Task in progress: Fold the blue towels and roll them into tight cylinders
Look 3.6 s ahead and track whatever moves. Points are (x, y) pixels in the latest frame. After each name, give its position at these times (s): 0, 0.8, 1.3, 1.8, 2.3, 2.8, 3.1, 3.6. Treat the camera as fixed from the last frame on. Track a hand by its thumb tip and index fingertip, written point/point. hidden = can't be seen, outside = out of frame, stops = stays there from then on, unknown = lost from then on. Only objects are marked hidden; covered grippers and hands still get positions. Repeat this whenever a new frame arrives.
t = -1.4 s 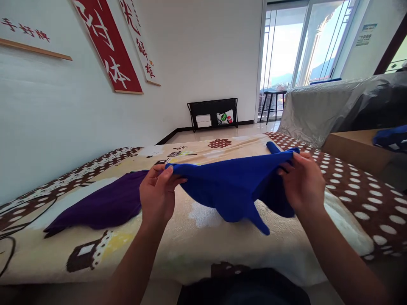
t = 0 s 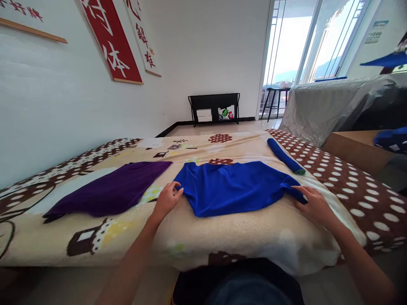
blue towel: (232, 187) (233, 188) (228, 205) (228, 204) (228, 204) (227, 204) (227, 204) (224, 202)
left hand: (184, 189)/(183, 187) (163, 195)/(162, 193) (135, 212)/(140, 204) (179, 179)/(176, 176) (170, 182)/(170, 178) (168, 179)/(166, 176) (168, 177)/(166, 179) (157, 178)/(161, 173)
right hand: (294, 199)/(292, 187) (328, 206)/(319, 202) (324, 197)/(315, 195) unknown

